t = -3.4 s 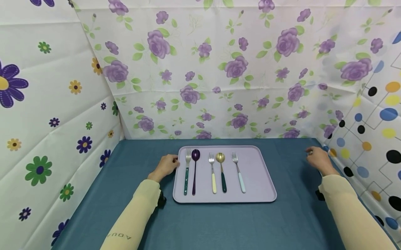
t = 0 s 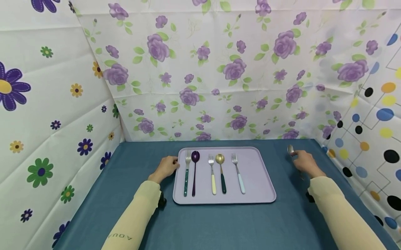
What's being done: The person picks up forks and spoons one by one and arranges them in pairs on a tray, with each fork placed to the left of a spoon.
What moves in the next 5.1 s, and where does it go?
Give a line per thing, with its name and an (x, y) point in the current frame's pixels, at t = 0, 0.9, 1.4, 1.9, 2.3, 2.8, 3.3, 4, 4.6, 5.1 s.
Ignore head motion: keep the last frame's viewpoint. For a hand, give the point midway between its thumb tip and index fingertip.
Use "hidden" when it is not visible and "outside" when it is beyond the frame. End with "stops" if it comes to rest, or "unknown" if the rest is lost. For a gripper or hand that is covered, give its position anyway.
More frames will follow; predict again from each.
silver spoon with ornate handle: (296, 162) (285, 161) (272, 162) (260, 163) (254, 166) (251, 168) (250, 170) (247, 172) stops
right hand: (290, 157) (278, 156) (266, 156) (255, 158) (249, 161) (245, 162) (245, 165) (243, 170) stops

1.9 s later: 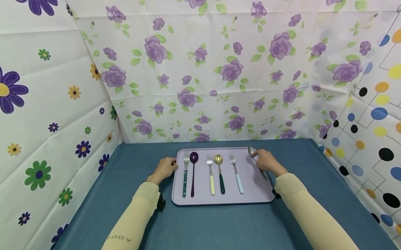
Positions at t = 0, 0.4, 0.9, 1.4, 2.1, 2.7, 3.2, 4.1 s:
silver spoon with ornate handle: (258, 163) (252, 166) (249, 168) (249, 170) (245, 172) stops
left hand: (176, 164) (176, 164) (176, 164) (176, 164) (177, 163) (176, 164) (176, 162) (174, 153)
right hand: (253, 158) (247, 161) (244, 163) (243, 165) (241, 170) (240, 169) (240, 170) (255, 148)

